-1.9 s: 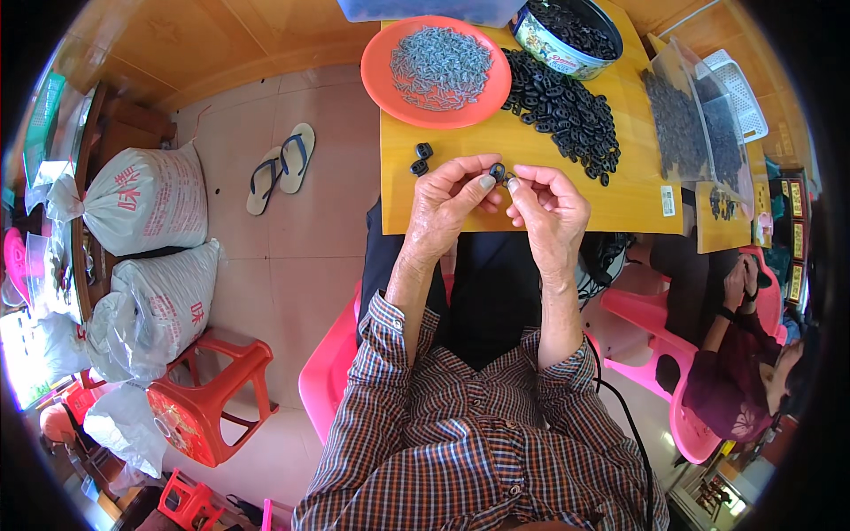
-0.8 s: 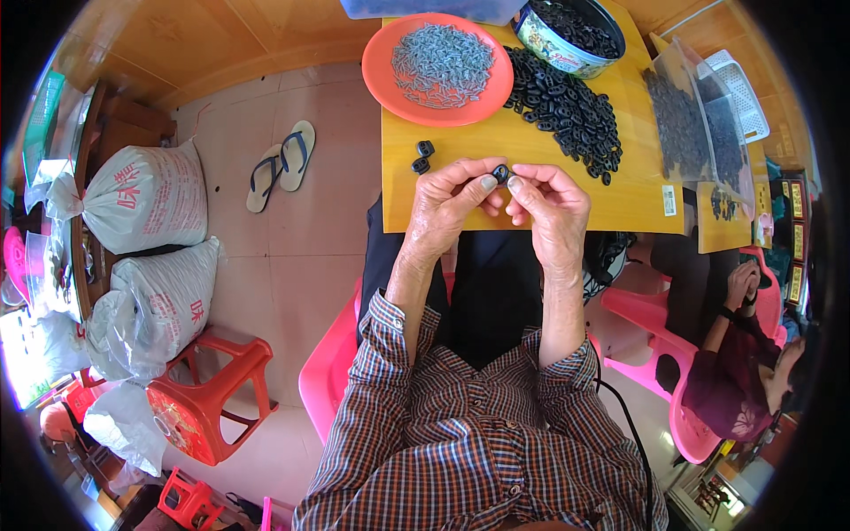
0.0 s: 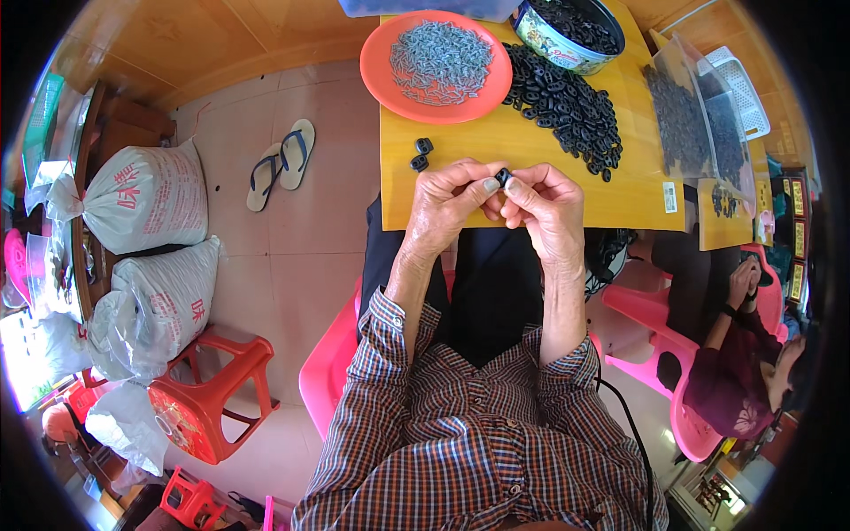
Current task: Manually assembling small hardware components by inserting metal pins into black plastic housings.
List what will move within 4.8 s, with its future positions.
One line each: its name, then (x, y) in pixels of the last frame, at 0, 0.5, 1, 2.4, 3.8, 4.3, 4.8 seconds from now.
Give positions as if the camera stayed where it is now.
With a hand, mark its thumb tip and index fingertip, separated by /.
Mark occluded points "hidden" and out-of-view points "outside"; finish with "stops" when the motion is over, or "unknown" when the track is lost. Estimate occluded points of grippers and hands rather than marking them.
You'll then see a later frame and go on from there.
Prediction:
black plastic housing: (502, 175) (494, 169) (496, 166) (449, 169) stops
small black plastic insert: hidden hidden hidden hidden (541, 136) (541, 141) (523, 175)
left hand: (490, 183)/(503, 167) (486, 176)/(495, 162) (489, 178)/(496, 161) (466, 201)/(463, 183) (469, 205)/(468, 189) (471, 207)/(469, 190) (478, 202)/(478, 188)
right hand: (512, 179)/(512, 177) (505, 180)/(501, 157) (505, 174)/(503, 159) (458, 166)/(456, 156) (544, 155)/(548, 147) (538, 157)/(541, 145) (532, 179)/(524, 171)

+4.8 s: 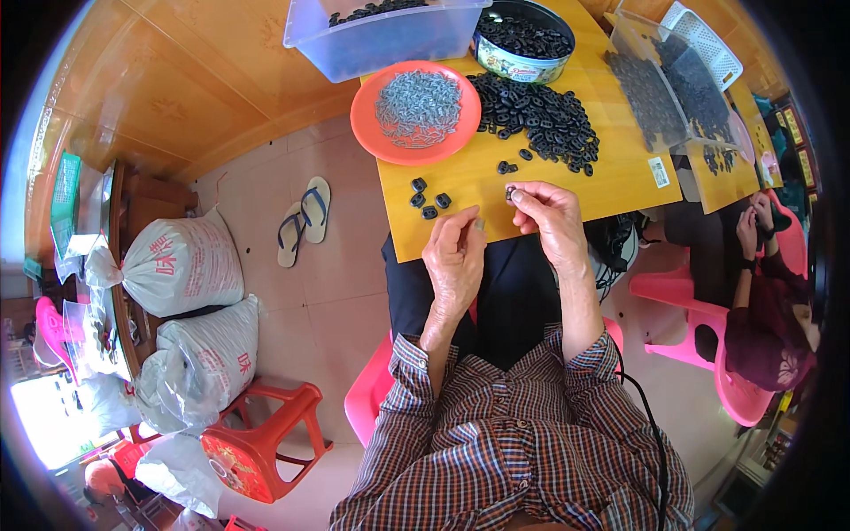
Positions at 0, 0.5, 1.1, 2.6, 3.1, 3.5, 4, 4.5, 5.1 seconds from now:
small black plastic insert: (510, 191) (491, 203) (498, 187) (492, 186) (492, 186) (499, 182) (514, 192) stops
left hand: (475, 224)/(473, 212) (482, 206)/(487, 210) (452, 169)/(447, 158) (447, 170)/(427, 149) (430, 162)/(428, 157) (435, 161)/(434, 153) (489, 200)/(487, 187) stops
right hand: (517, 193)/(509, 188) (498, 208)/(491, 201) (504, 193)/(502, 195) (498, 191)/(498, 192) (499, 190)/(498, 190) (505, 188)/(503, 189) (519, 197)/(518, 202) (516, 202)/(515, 204) (513, 202)/(514, 204)

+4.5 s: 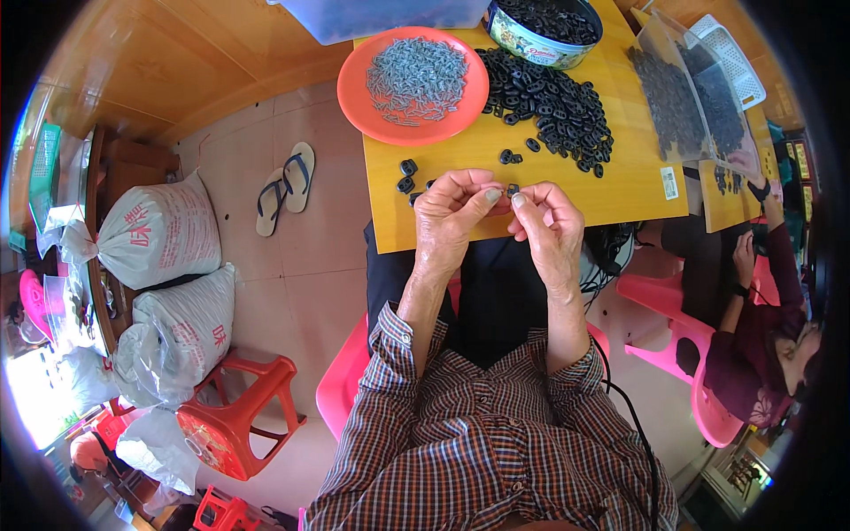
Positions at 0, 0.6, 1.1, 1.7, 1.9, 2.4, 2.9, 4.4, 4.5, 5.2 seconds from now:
small black plastic insert: (513, 189) (511, 189) (509, 191) (505, 192) (506, 193) (510, 192) (510, 191) (533, 179) stops
left hand: (491, 191)/(490, 178) (492, 191)/(490, 179) (492, 193)/(490, 182) (492, 194)/(491, 186) (493, 195)/(493, 186) (496, 196)/(497, 186) (494, 196)/(495, 186) (498, 169)/(501, 150) (498, 169)/(500, 151) (487, 170)/(493, 162)
right hand: (518, 198)/(516, 199) (515, 198)/(515, 200) (514, 200)/(515, 201) (515, 202)/(515, 198) (516, 203)/(516, 195) (516, 201)/(520, 199) (517, 198)/(519, 200) (539, 185)/(536, 188) stops

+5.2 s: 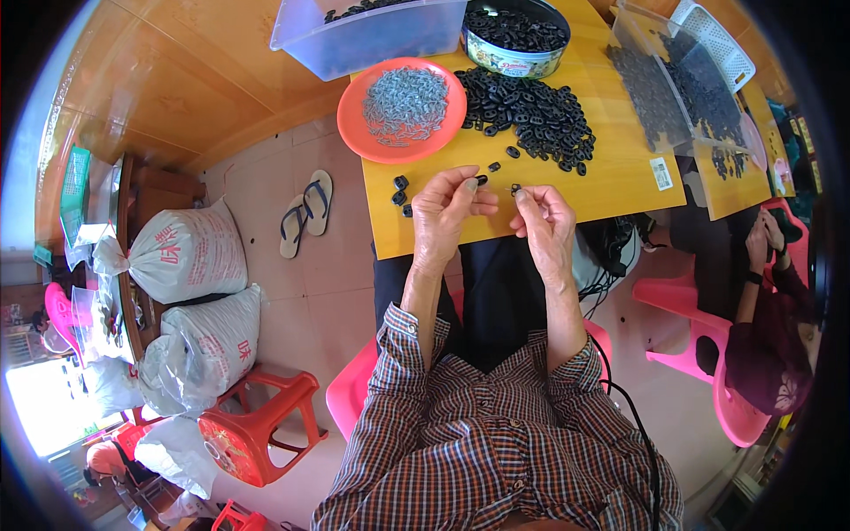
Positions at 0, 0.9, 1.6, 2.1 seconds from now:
small black plastic insert: (515, 189) (501, 186) (497, 185) (503, 190)
left hand: (470, 180)/(477, 172) (478, 198)/(481, 179) (487, 207)/(486, 182) (484, 204)/(482, 178)
right hand: (521, 194)/(517, 197) (507, 192)/(504, 190) (504, 192)/(500, 191) (508, 195)/(507, 200)

